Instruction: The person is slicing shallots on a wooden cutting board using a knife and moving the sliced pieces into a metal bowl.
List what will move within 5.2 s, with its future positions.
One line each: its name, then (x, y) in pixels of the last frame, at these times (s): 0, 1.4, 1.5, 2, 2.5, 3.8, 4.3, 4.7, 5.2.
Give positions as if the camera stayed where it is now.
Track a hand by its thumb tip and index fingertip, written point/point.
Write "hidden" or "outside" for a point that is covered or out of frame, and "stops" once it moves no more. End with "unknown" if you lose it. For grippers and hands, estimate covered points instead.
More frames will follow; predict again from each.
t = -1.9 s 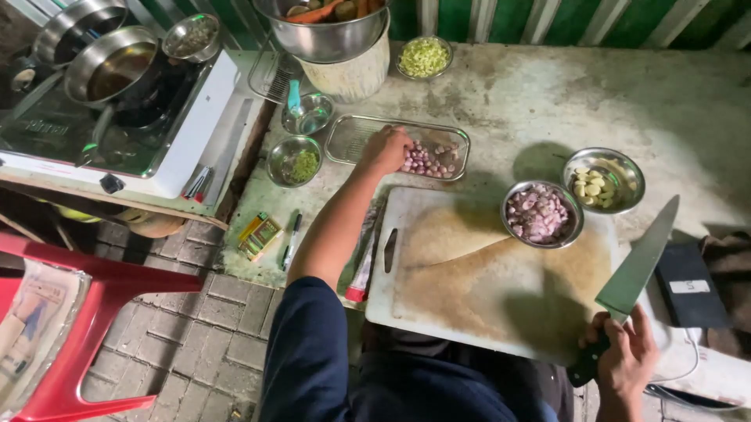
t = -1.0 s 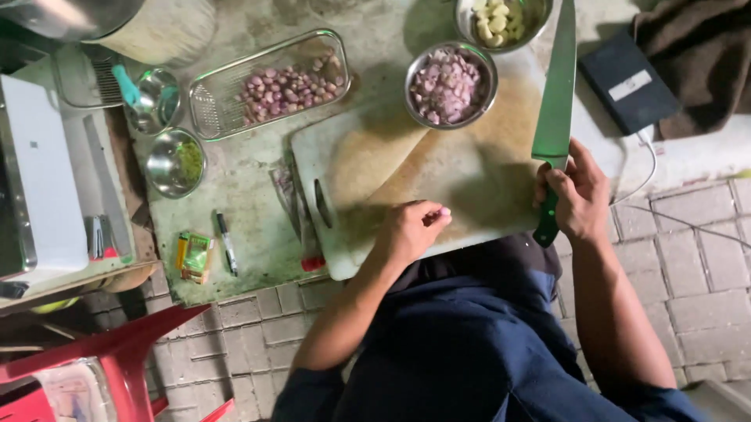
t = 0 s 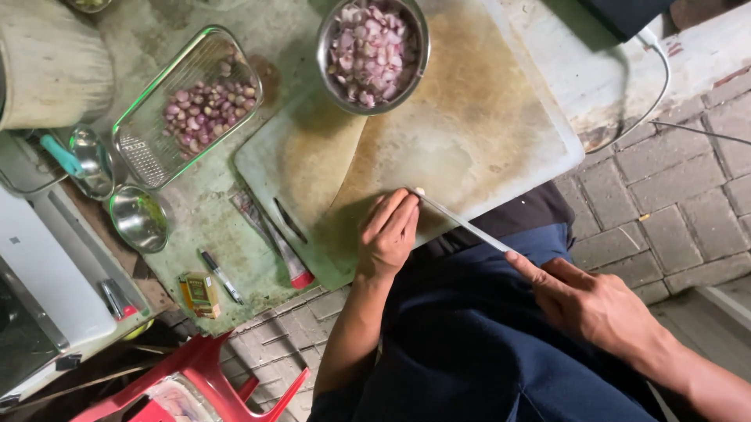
chef's knife with black handle: (493, 241) (496, 246) (495, 244) (473, 229) (494, 244) (492, 241) (453, 213) (513, 243) (492, 240)
right hand: (544, 291)/(512, 256) (553, 300)/(521, 259) (550, 296)/(518, 256) (528, 287)/(496, 243) (552, 297)/(517, 256) (549, 289)/(515, 249) (507, 262)/(473, 225) (562, 296)/(537, 250) (549, 290)/(512, 251)

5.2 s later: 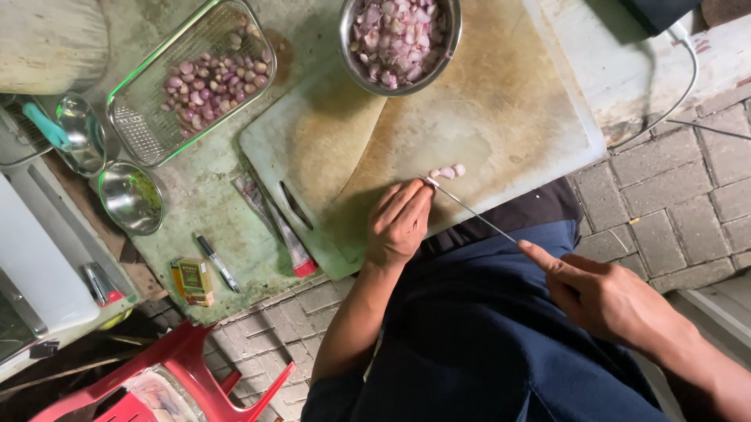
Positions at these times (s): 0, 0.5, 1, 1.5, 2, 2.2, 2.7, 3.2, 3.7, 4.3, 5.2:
chef's knife with black handle: (503, 233) (505, 228) (500, 230) (462, 205) (504, 233) (502, 232) (502, 235) (468, 210) (525, 237) (499, 231) (484, 221)
right hand: (559, 284)/(524, 244) (560, 276)/(529, 235) (555, 276)/(521, 240) (514, 259)/(485, 214) (560, 282)/(526, 241) (558, 282)/(525, 246) (558, 286)/(524, 247) (523, 261)/(491, 218) (579, 291)/(545, 247) (553, 283)/(520, 242) (539, 269)/(504, 229)

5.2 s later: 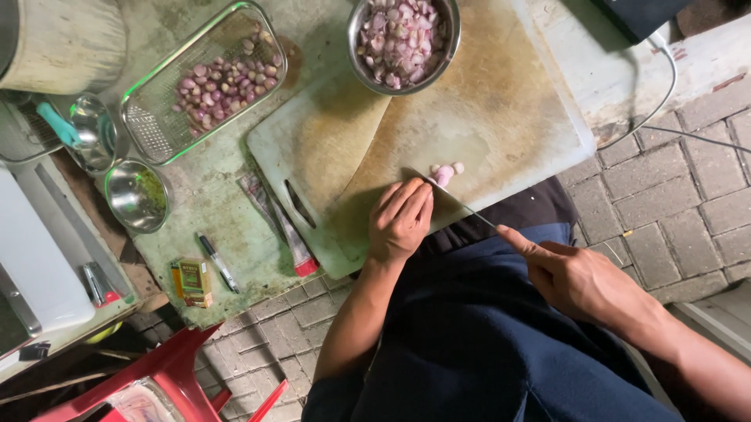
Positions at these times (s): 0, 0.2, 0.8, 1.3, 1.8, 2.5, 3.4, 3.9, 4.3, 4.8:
chef's knife with black handle: (482, 219) (500, 221) (490, 222) (491, 224) (465, 210) (482, 218) (476, 218) (489, 212) (483, 218) (485, 222)
right hand: (535, 266)/(501, 226) (549, 274)/(518, 230) (545, 269)/(510, 230) (545, 271)/(511, 232) (521, 254)/(485, 215) (537, 264)/(500, 221) (529, 264)/(495, 223) (539, 264)/(508, 217) (534, 264)/(501, 221) (533, 264)/(504, 218)

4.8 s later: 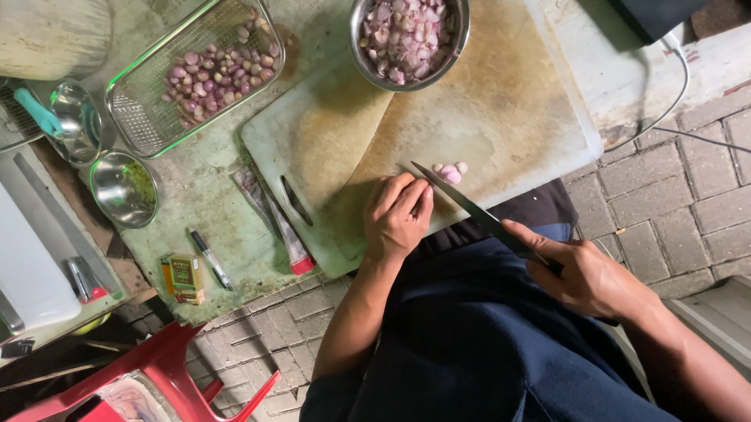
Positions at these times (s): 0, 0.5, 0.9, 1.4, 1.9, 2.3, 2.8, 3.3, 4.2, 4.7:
chef's knife with black handle: (488, 223) (478, 218) (501, 235) (518, 220) (576, 221) (511, 229) (487, 221) (517, 176) (551, 89) (541, 101)
pile of shallot slices: (449, 172) (449, 172) (449, 172) (449, 172) (444, 175) (445, 173) (444, 164) (409, 26) hidden hidden
left hand: (426, 182)/(427, 183) (425, 182)/(426, 182) (421, 181)/(422, 189) (442, 209)/(439, 188) (437, 199)/(429, 179) (441, 187)/(430, 159) (451, 177)/(445, 158) (415, 50)/(400, 22) (226, 53)/(235, 47) (248, 41)/(257, 40)
right hand: (536, 267)/(507, 219) (522, 255)/(495, 209) (554, 285)/(527, 243) (563, 261)/(532, 243) (620, 272)/(604, 236) (548, 257)/(519, 233) (523, 253)/(499, 224) (546, 216)/(520, 185) (562, 138)/(543, 102) (552, 136)/(546, 152)

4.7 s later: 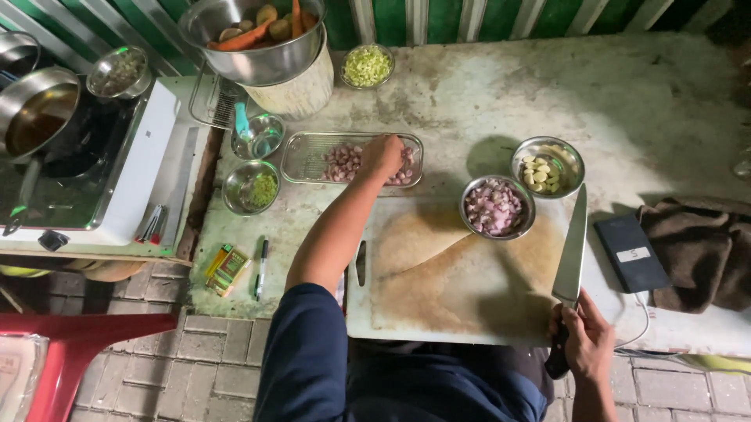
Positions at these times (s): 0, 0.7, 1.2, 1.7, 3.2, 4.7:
chef's knife with black handle: (568, 281) (570, 279) (574, 270) (571, 271) (509, 322) (491, 329)
small peeled shallot: hidden (456, 242) (471, 289) (471, 289) (471, 286) (475, 282)
left hand: (396, 156)/(399, 158) (454, 243)/(460, 238) (457, 287)/(454, 281) (442, 264)/(443, 258) (465, 299)/(468, 291) (471, 281)/(471, 288)
right hand: (568, 306)/(561, 315) (562, 305)/(569, 278) (575, 303)/(576, 273) (572, 304)/(573, 272) (524, 375)/(522, 334) (515, 395)/(507, 348)

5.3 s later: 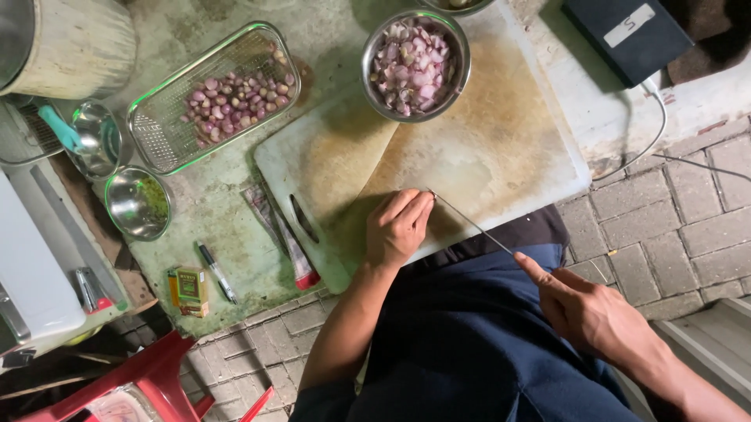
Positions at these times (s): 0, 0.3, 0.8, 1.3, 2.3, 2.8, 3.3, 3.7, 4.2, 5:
chef's knife with black handle: (499, 243) (473, 225) (496, 243) (507, 253) (505, 251) (471, 228) (494, 247) stops
right hand: (549, 297)/(520, 256) (520, 285)/(497, 238) (546, 298)/(518, 256) (553, 309)/(529, 264) (552, 308)/(525, 264) (517, 283)/(492, 235) (541, 299)/(514, 259) (542, 305)/(516, 259) (541, 301)/(512, 257) (545, 298)/(515, 255)

